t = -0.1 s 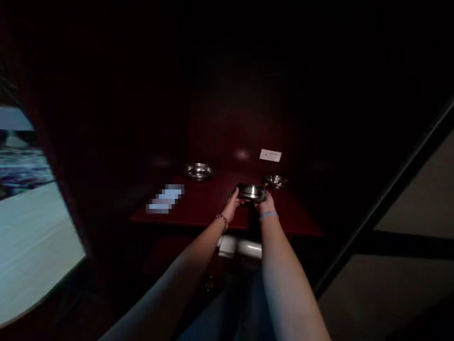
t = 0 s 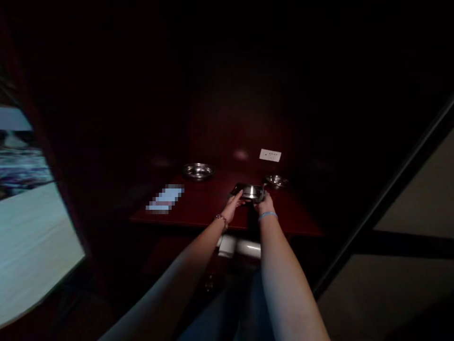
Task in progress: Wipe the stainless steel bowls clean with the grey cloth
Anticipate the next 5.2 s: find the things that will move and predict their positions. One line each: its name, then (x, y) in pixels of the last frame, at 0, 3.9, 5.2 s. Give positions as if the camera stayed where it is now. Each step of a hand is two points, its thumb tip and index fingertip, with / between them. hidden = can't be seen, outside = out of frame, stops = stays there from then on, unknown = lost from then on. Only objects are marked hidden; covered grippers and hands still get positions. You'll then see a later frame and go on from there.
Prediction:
grey cloth: (262, 194) (272, 199) (277, 188)
left hand: (242, 191)/(246, 198) (225, 190)/(233, 192) (230, 188)/(237, 194)
right hand: (264, 191)/(259, 189) (281, 199)/(275, 193) (280, 186)/(277, 188)

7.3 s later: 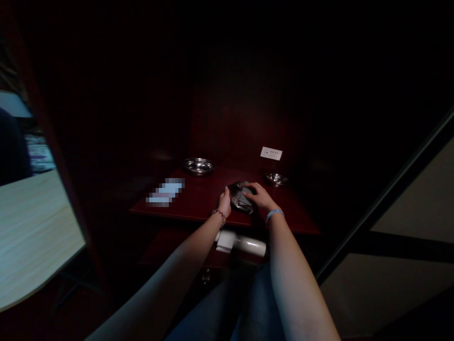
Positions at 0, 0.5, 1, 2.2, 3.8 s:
grey cloth: (244, 196) (252, 197) (259, 198) (265, 194) (254, 191)

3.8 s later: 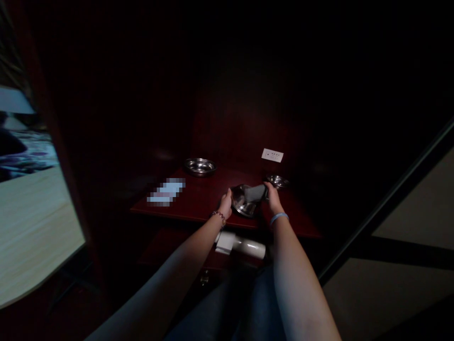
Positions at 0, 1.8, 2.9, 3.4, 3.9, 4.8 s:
grey cloth: (255, 193) hidden (252, 198) (238, 199) (242, 182) (239, 193)

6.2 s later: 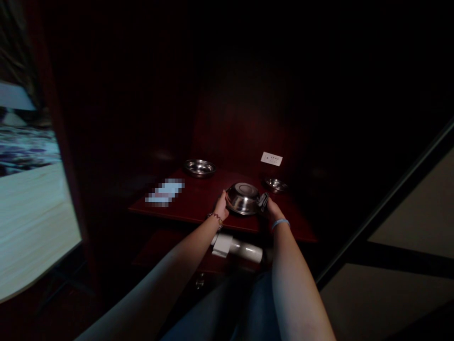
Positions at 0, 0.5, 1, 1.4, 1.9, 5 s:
large stainless steel bowl: (243, 199) (243, 196) (241, 193) (252, 184) (239, 189) (246, 197)
grey cloth: hidden (265, 195) (259, 193) (258, 189) (247, 188) (263, 193)
left hand: (226, 190)/(233, 189) (225, 191)/(232, 189) (220, 191)/(232, 188) (235, 189)/(241, 194) (229, 195)/(232, 193) unknown

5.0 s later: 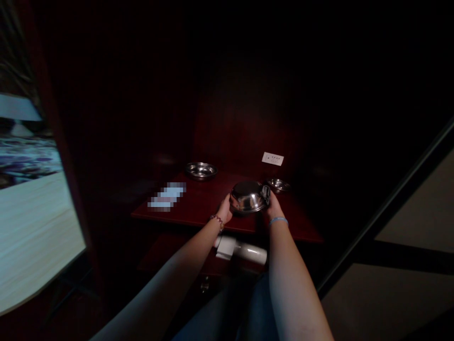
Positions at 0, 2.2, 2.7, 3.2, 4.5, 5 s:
large stainless steel bowl: (248, 198) (245, 190) (240, 193) (245, 196) (247, 193) (246, 190)
grey cloth: (265, 194) (256, 195) hidden hidden hidden hidden

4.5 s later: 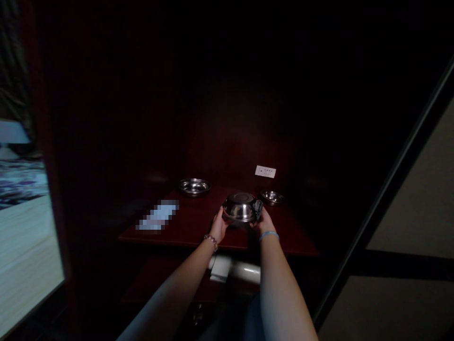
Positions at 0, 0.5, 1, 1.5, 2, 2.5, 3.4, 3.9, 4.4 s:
large stainless steel bowl: (240, 208) (240, 205) (240, 207) (239, 207) (243, 199) (244, 201) (246, 210) (244, 208) (248, 199)
left hand: (224, 205)/(228, 207) (219, 204)/(232, 204) (219, 205)/(230, 203) (218, 204)/(229, 202) (234, 207)/(238, 211) (234, 207)/(237, 211) (231, 206)/(230, 212) (225, 205)/(233, 210) (231, 207)/(232, 214)

